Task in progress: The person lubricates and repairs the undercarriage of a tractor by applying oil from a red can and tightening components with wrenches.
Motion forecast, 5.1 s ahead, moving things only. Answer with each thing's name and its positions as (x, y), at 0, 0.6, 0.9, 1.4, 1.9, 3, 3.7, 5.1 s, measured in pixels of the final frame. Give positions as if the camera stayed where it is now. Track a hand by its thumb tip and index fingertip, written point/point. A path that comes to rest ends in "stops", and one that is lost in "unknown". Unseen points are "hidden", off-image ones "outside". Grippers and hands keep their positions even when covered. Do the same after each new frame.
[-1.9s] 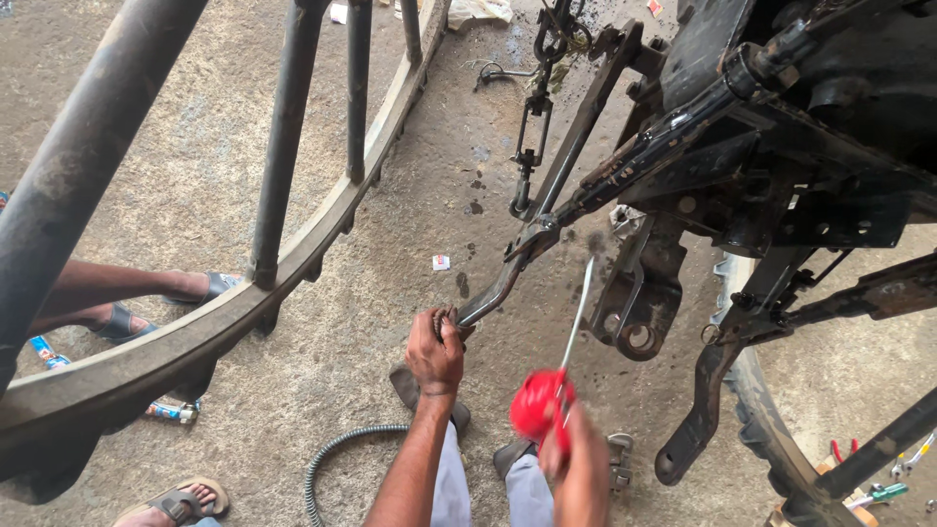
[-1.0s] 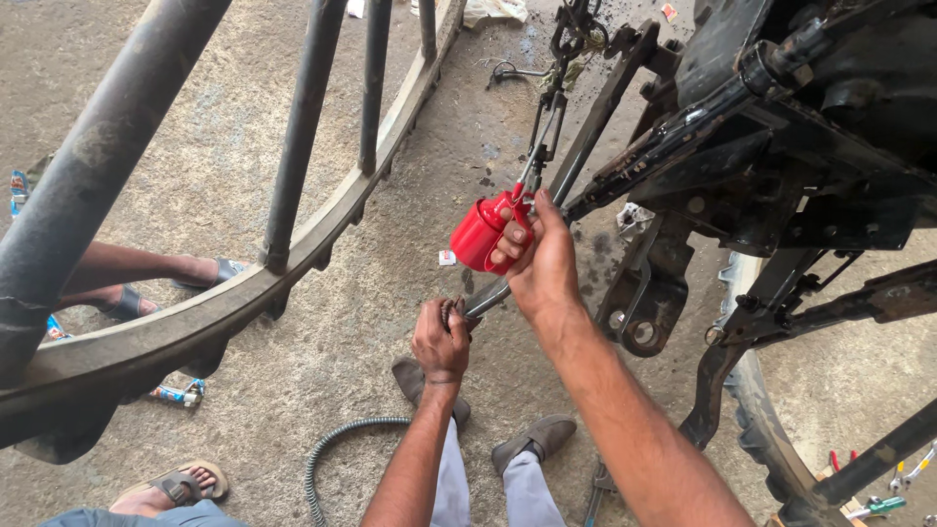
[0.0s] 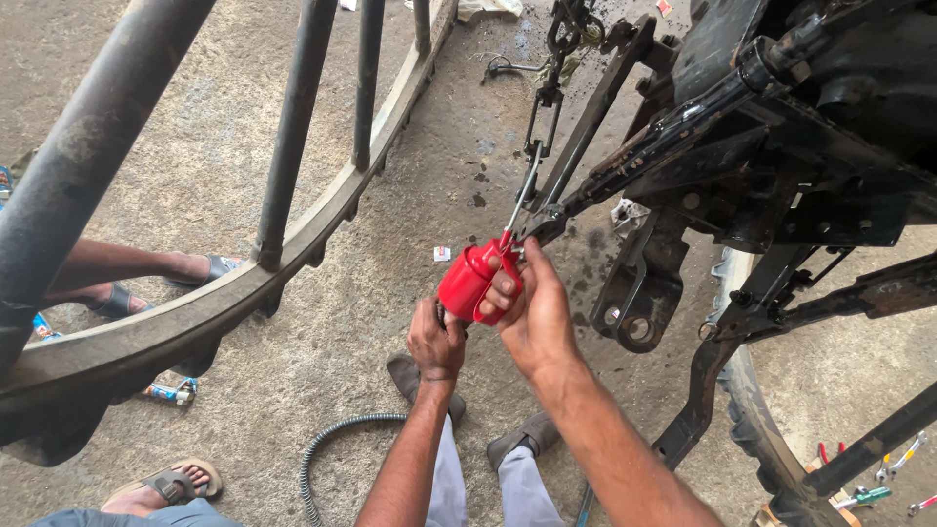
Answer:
red oil can with long spout: (474, 283) (470, 291) (479, 245) (478, 227) (478, 230) (482, 279) (511, 268) (515, 269)
bent steel lower link arm: (537, 217) (533, 220) (551, 198) (557, 183) (558, 184) (542, 198) stops
dark greasy rag: (447, 307) (447, 307) (446, 307) (447, 306) (448, 306) (496, 226) (516, 211) (509, 216)
left hand: (448, 308)/(443, 297) (450, 306)/(443, 299) (446, 308)/(442, 296) (447, 309)/(443, 296) (446, 309)/(444, 298) (481, 200)/(489, 191) (504, 193)/(515, 175) (502, 182)/(516, 173)
right hand: (536, 242)/(497, 263) (531, 248)/(491, 269) (538, 202)/(502, 219) (539, 178)/(508, 198) (540, 181)/(508, 204) (486, 333)/(481, 311) (528, 320)/(516, 297) (537, 317)/(521, 290)

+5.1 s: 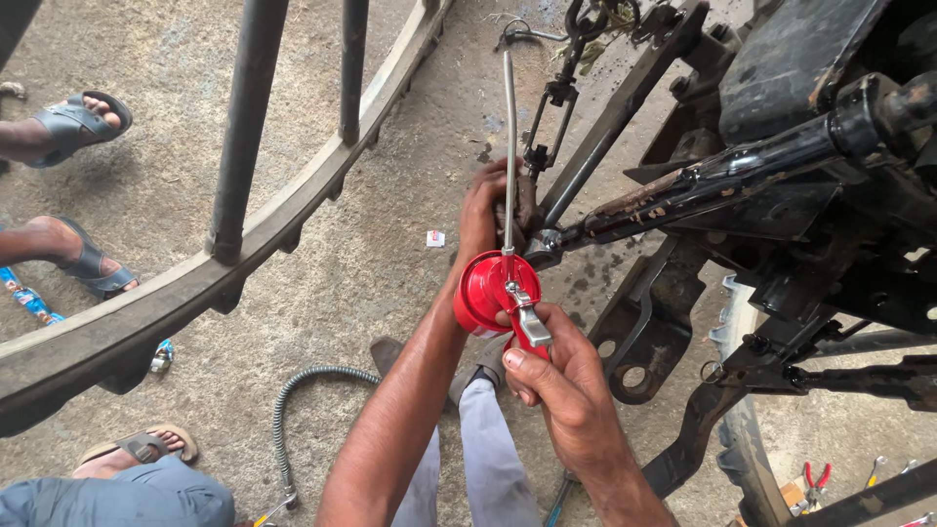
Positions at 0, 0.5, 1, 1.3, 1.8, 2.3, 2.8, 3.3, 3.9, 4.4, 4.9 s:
red oil can with long spout: (498, 291) (504, 295) (515, 293) (523, 288) (522, 288) (519, 281) (495, 277) (494, 270) (491, 264) (496, 257) (498, 279)
dark greasy rag: (505, 217) (502, 211) (504, 149) (515, 159) (514, 159) (515, 162) (522, 166) (523, 167) (519, 162) (459, 236) (454, 314)
left hand: (502, 177)/(520, 168) (490, 189)/(507, 174) (523, 54)/(535, 104) (529, 82)/(535, 92) (521, 60)/(541, 90) (508, 66)/(531, 81) (512, 82)/(535, 79) (520, 82)/(544, 81) (523, 84)/(540, 82) (466, 164)/(469, 154) (453, 262)/(455, 253)
right hand: (514, 353)/(502, 315) (523, 356)/(511, 318) (537, 361)/(523, 321) (544, 354)/(531, 316) (542, 349)/(529, 311) (546, 330)/(530, 289) (597, 239)/(523, 267) (595, 231)/(527, 254) (588, 225)/(522, 247) (595, 215)/(530, 238) (586, 237)/(528, 261)

